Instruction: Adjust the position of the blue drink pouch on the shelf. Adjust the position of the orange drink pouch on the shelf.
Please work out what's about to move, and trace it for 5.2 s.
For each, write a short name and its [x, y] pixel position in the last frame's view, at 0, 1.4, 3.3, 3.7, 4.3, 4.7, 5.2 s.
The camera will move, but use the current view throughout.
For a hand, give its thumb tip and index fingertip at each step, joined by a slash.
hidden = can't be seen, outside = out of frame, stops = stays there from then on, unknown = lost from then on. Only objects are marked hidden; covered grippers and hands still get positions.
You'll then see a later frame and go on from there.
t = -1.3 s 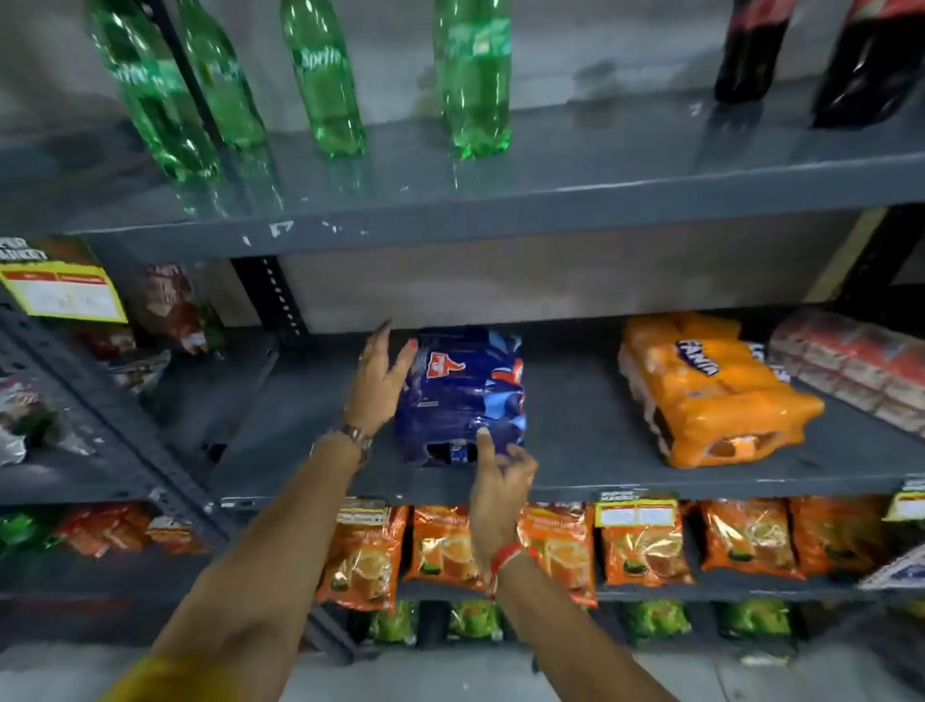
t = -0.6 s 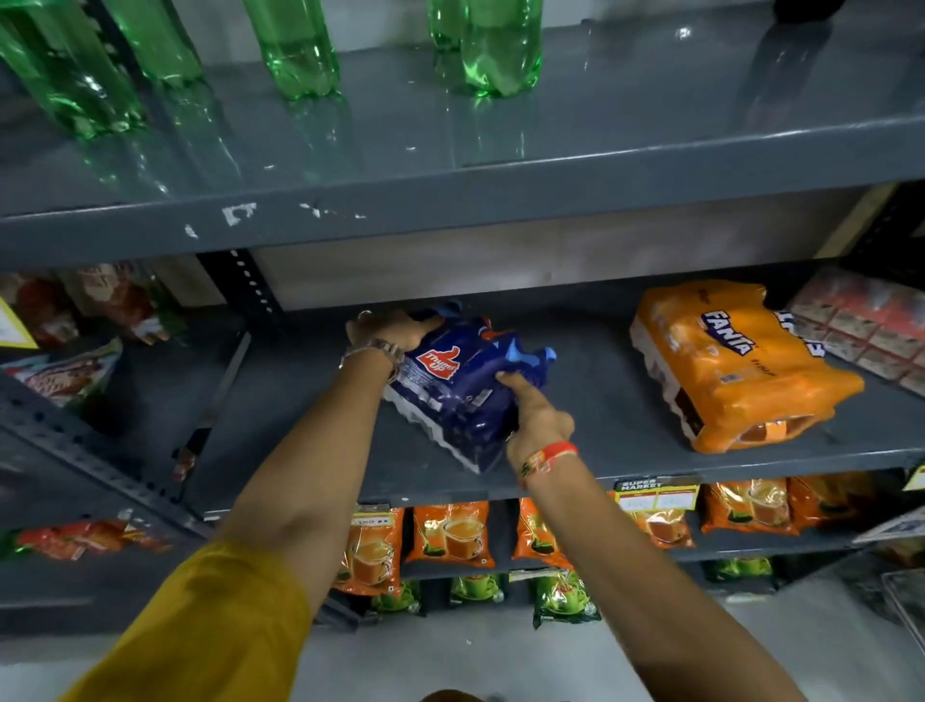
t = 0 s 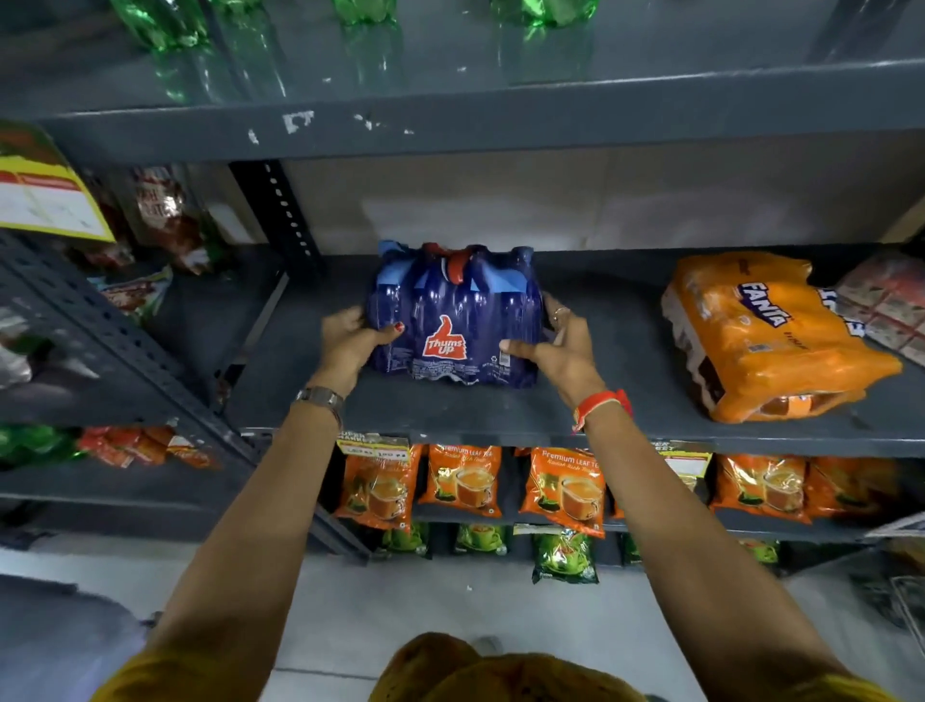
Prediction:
blue Thums Up bottle pack: [455, 316] [424, 301] [390, 349] stops
orange Fanta bottle pack: [770, 336] [770, 336] [783, 337] [779, 315] [748, 304] [761, 305] [799, 301]
left hand: [402, 332]/[388, 317] [329, 318]/[326, 313] [768, 257]/[724, 234] [770, 283]/[738, 286] [703, 343]/[667, 307] [808, 377]/[760, 334] [829, 324]/[746, 293]
right hand: [499, 348]/[526, 304] [395, 373]/[392, 350] unknown

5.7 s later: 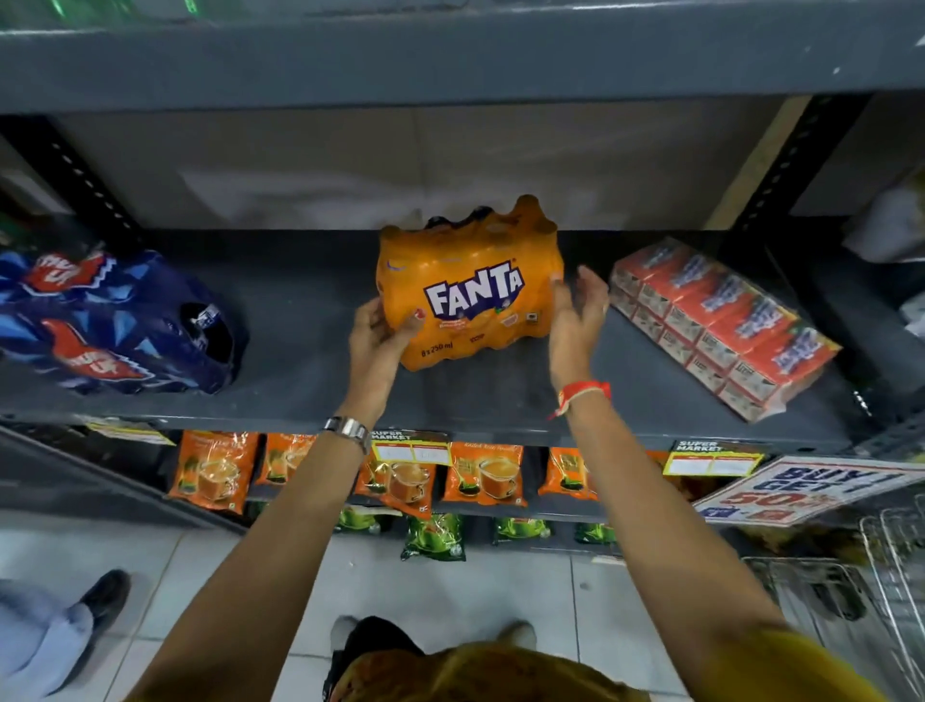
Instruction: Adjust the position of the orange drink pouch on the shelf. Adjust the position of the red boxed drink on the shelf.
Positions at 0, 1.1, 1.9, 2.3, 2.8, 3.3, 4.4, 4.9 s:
orange Fanta bottle pack: [470, 285] [437, 333] stops
red Maaza juice box pack: [721, 327] [721, 327] [684, 312] [671, 327] [676, 337] [688, 332] [667, 334] [686, 361]
left hand: [419, 316]/[393, 298] [392, 359]/[368, 324] [663, 280]/[650, 288] [633, 343]/[600, 306] [694, 401]/[654, 366] [677, 323]/[677, 310] [617, 336]/[618, 338] [630, 374]/[629, 371]
right hand: [554, 277]/[570, 267] [660, 378]/[681, 372] [767, 322]/[770, 324] [786, 359]/[812, 297] [824, 315]/[812, 297] [770, 408]/[776, 410] [815, 332]/[818, 336] [861, 369]/[845, 366]

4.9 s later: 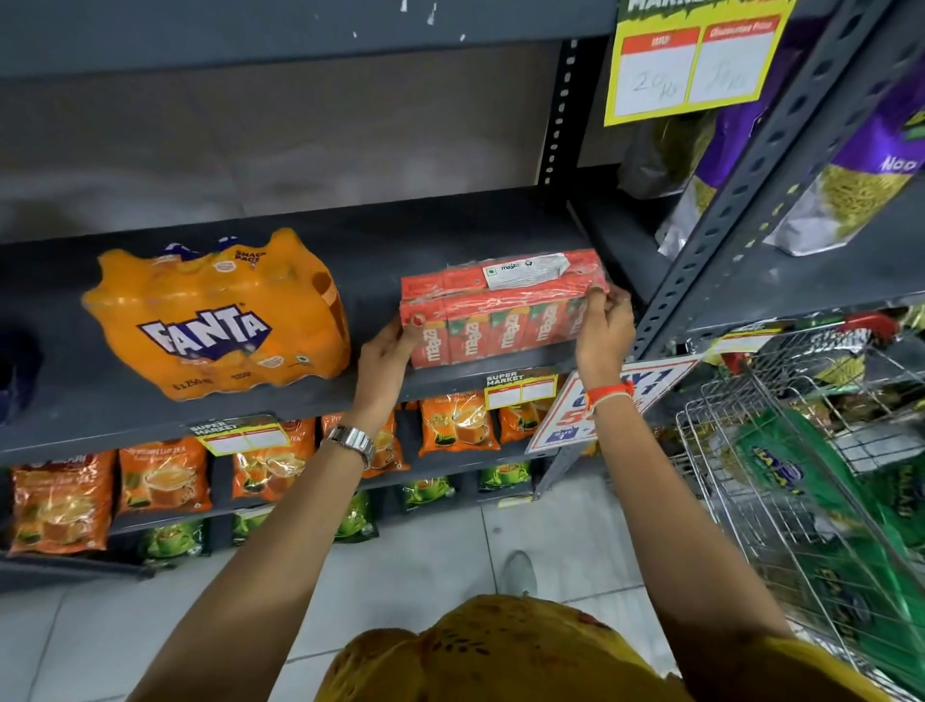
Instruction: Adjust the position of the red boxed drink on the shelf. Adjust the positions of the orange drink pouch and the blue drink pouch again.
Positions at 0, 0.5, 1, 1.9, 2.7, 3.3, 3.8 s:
blue Thums Up bottle pack: [16, 372] [16, 372] [16, 372] [16, 372] [16, 372] [72, 323] [69, 343]
orange Fanta bottle pack: [221, 318] [221, 318] [221, 318] [164, 336] stops
red Maaza juice box pack: [503, 307] [505, 309] [540, 304] [540, 304] [540, 304] hidden hidden
left hand: [420, 325]/[426, 322] [426, 322]/[425, 317] [117, 363]/[116, 356] [77, 355]/[76, 340] outside outside outside
right hand: [599, 288]/[595, 288] [601, 291]/[600, 290] [357, 315]/[385, 283] [218, 343]/[266, 324] [139, 395]/[150, 398] outside outside

